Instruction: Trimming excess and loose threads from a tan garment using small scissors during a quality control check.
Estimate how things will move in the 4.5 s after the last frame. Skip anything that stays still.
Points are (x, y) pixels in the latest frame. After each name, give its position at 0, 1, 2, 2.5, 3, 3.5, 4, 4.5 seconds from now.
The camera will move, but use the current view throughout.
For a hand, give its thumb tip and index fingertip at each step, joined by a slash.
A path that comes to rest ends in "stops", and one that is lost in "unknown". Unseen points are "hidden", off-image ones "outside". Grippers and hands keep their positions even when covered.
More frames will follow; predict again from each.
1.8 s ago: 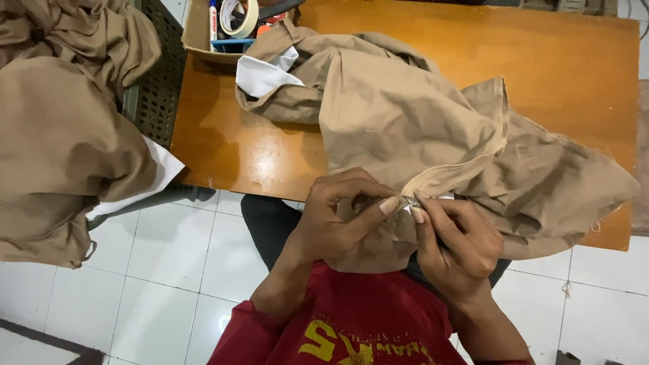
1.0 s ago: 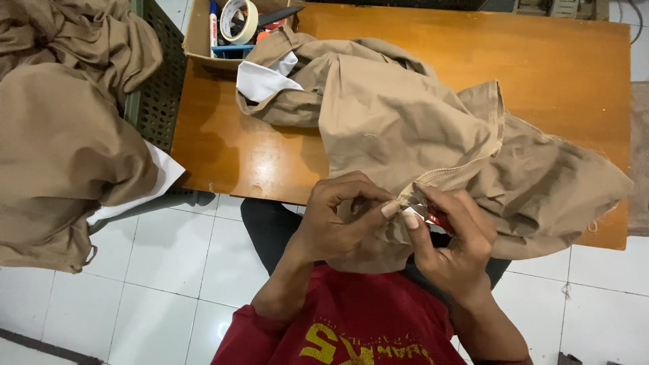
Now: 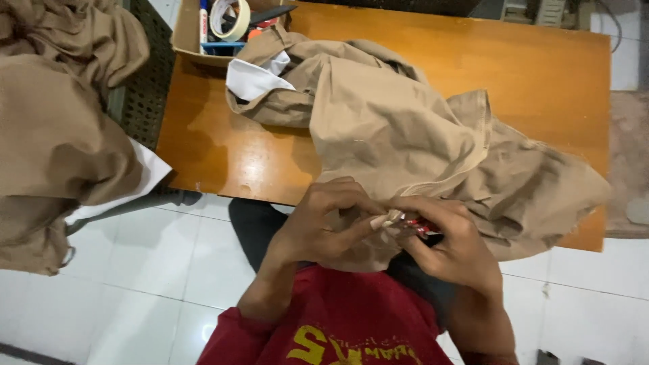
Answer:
tan garment with white pockets: (406, 152) (399, 150) (411, 148) (401, 143) (406, 142) stops
small red thread snips: (418, 225) (423, 219) (478, 198) (468, 195) (474, 193) (471, 194) (485, 192) (497, 183)
left hand: (387, 220)/(387, 215) (387, 216)/(380, 201) (327, 216)/(356, 170) (347, 187)/(348, 166) (372, 226)/(359, 183) (325, 185)/(333, 186) (360, 215)/(340, 204) (340, 176)/(339, 179)
right hand: (392, 223)/(385, 198) (397, 200)/(401, 214) (454, 164)/(449, 180) (448, 166)/(446, 178) (453, 163)/(451, 173) (453, 161)/(450, 173) (467, 156)/(461, 166) (478, 150)/(475, 160)

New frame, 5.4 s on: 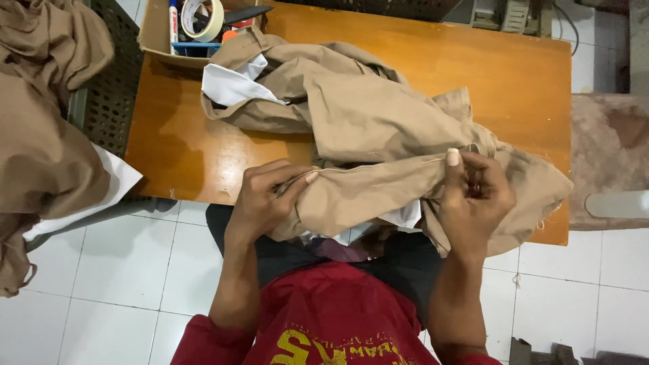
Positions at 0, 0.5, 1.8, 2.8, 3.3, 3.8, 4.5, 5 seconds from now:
small red thread snips: (473, 186) (410, 212) (453, 193) (429, 228) (403, 221) (408, 233) (435, 239) (442, 258)
left hand: (315, 176)/(319, 169) (350, 198)/(352, 185) (293, 177)/(303, 187) (318, 175)/(320, 193) (348, 204)/(327, 178) (345, 196)/(342, 179) (364, 214)/(343, 206) (372, 223)/(335, 232)
right hand: (455, 155)/(458, 156) (385, 190)/(379, 188) (430, 166)/(432, 166) (382, 206)/(399, 183) (374, 189)/(366, 194) (373, 202)/(371, 208) (385, 229)/(398, 204) (395, 226)/(405, 217)

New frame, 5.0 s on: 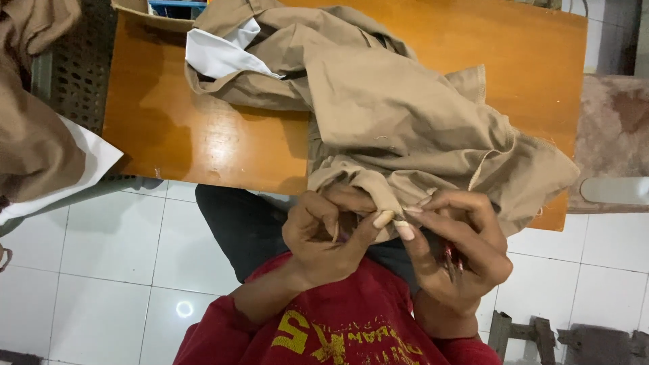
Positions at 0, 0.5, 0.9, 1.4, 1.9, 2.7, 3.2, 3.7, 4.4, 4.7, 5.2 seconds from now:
small red thread snips: (453, 258) (441, 243) (453, 255) (455, 268) (454, 262) (451, 244) (454, 226) (456, 227) (435, 229) (440, 219) (416, 217)
left hand: (379, 219)/(339, 228) (380, 206)/(356, 199) (385, 214)/(345, 216) (393, 229)/(364, 248) (394, 233)/(363, 249) (391, 228)/(369, 241) (390, 210)/(372, 241) (388, 211)/(362, 230) (398, 200)/(378, 207) (380, 185)/(374, 205) (388, 205)/(350, 220)
right hand: (403, 221)/(414, 212) (406, 219)/(403, 209) (408, 218)/(428, 214) (409, 236)/(428, 227) (408, 229)/(421, 225) (417, 216)/(421, 219) (411, 204)/(408, 212) (411, 210)/(415, 192) (417, 191)/(410, 196) (414, 213)/(438, 179) (415, 222)/(419, 203)

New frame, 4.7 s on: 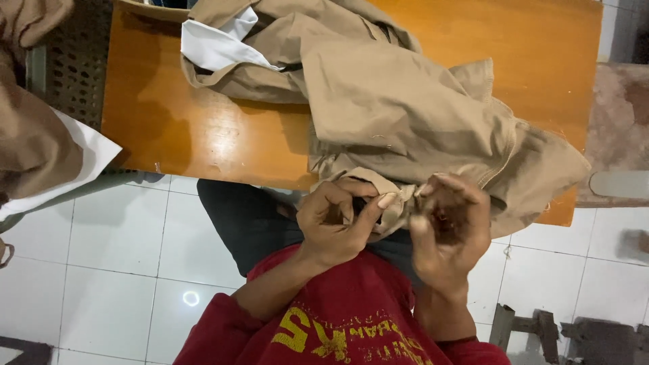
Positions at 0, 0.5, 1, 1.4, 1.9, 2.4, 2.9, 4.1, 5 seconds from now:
small red thread snips: (442, 220) (418, 217) (419, 224) (420, 226) (418, 226) (417, 224) (416, 223) (446, 253) (448, 247)
left hand: (380, 186)/(374, 206) (388, 206)/(349, 220) (391, 222)/(360, 238) (392, 225)/(363, 245) (394, 224)/(361, 243) (393, 223)/(357, 241) (388, 222)/(355, 243) (389, 226)/(377, 178) (393, 227)/(403, 213)
right hand: (415, 214)/(441, 178) (417, 223)/(421, 203) (420, 231)/(425, 213) (422, 233)/(427, 219) (421, 232)/(425, 219) (419, 231)/(422, 217) (418, 229)/(417, 215) (410, 231)/(419, 232) (404, 229)/(428, 214)

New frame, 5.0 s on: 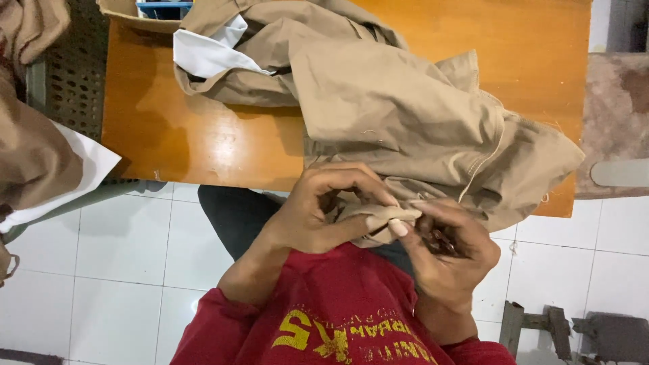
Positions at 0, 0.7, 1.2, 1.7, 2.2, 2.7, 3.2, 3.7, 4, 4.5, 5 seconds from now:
small red thread snips: (440, 237) (445, 246) (450, 250) (450, 249) (443, 236) (435, 226) (435, 225) (433, 223) (441, 223) (441, 225) (472, 221)
left hand: (381, 218)/(391, 203) (394, 231)/(395, 217) (394, 226)/(400, 217) (399, 225)/(402, 211) (404, 214)/(407, 212) (400, 218)/(414, 211) (399, 218)/(415, 213) (404, 213)/(409, 209) (403, 210)/(408, 204) (398, 210)/(406, 194) (344, 187)/(355, 171)
right hand: (396, 221)/(419, 206) (411, 231)/(414, 209) (420, 230)/(425, 210) (419, 232)/(420, 212) (437, 229)/(444, 213) (435, 226)/(442, 220) (433, 222)/(441, 219) (431, 218)/(439, 216) (432, 214)/(446, 210) (403, 218)/(418, 203) (442, 206)/(450, 205)

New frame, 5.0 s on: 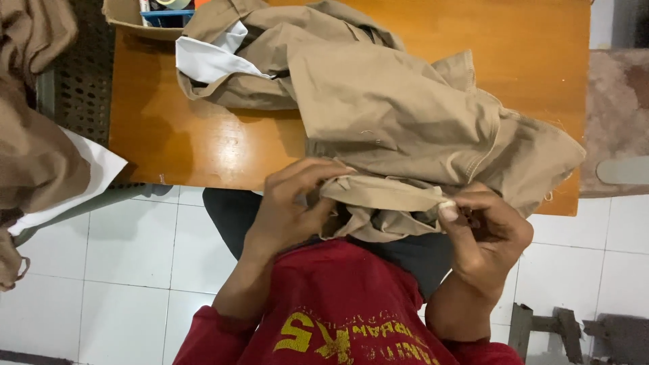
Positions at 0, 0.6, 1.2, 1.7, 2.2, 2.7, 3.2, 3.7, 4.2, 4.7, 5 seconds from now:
small red thread snips: (472, 219) (504, 222) (479, 221) (457, 221) (469, 234) (469, 228) (442, 228) (458, 218) (474, 227) (458, 201) (413, 209)
left hand: (344, 187)/(354, 171) (299, 156)/(298, 154) (354, 144)/(348, 138) (398, 218)/(393, 183) (401, 226)/(421, 229) (404, 213)/(406, 217) (356, 166)/(355, 151) (258, 118)/(259, 107) (240, 92)/(244, 84) (347, 161)/(316, 131) (339, 259)/(349, 232)
right hand: (442, 205)/(449, 203) (477, 202)/(483, 203) (459, 203)/(483, 207) (418, 204)/(427, 199) (449, 255)/(448, 218) (450, 232)/(447, 204) (412, 210)/(428, 174) (427, 197)/(425, 191) (428, 208)/(436, 190) (406, 185)/(419, 169) (362, 202)/(368, 178)

